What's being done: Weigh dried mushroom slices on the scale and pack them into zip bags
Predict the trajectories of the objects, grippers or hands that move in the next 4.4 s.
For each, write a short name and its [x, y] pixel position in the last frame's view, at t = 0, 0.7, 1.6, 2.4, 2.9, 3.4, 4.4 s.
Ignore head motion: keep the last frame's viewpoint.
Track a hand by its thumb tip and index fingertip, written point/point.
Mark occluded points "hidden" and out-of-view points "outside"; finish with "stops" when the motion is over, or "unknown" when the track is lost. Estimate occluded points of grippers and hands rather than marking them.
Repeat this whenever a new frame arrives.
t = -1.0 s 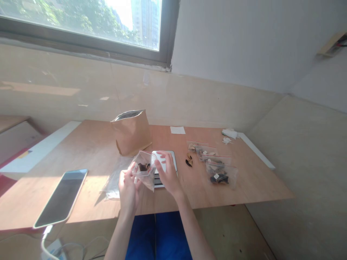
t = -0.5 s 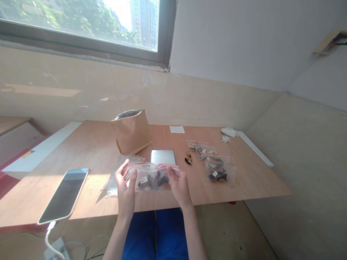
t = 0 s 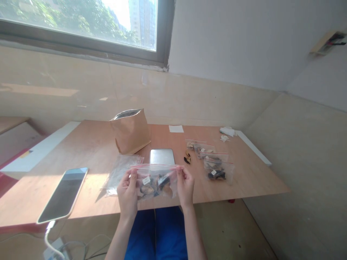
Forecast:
left hand: [136, 170]/[140, 171] [134, 172]/[141, 172] [143, 174]/[144, 175] [146, 174]/[146, 173] [152, 177]/[152, 175] [155, 180]/[156, 179] [158, 177]/[158, 179]
right hand: [179, 165]/[170, 170] [183, 169]/[175, 169] [179, 168]/[175, 172] [172, 169]/[169, 169] [167, 172]/[165, 174] [168, 175]/[166, 177] [163, 175]/[162, 179]

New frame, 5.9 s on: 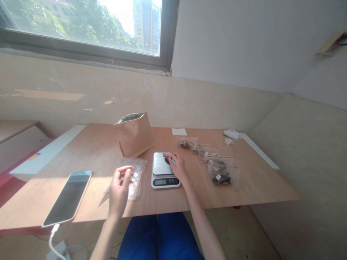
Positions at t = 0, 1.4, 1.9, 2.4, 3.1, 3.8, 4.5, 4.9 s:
brown paper pouch: [135, 135] [141, 159] [140, 160] [139, 157] [138, 149] [132, 134] stops
left hand: [130, 169]/[131, 168] [133, 178]/[134, 172] [134, 177]/[135, 171] [133, 174]/[134, 168] [126, 152]/[126, 150] [116, 132]/[105, 126] [151, 177]/[153, 167] [158, 167]/[160, 164]

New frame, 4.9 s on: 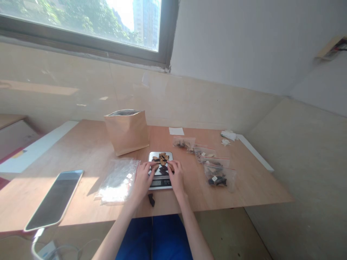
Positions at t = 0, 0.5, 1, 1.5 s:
left hand: [154, 168]/[157, 165] [158, 159]/[158, 159] [159, 155]/[157, 157] [145, 185]/[145, 187]
right hand: [170, 165]/[166, 161] [164, 175]/[161, 170] [152, 205]/[148, 199] [162, 206]/[157, 207]

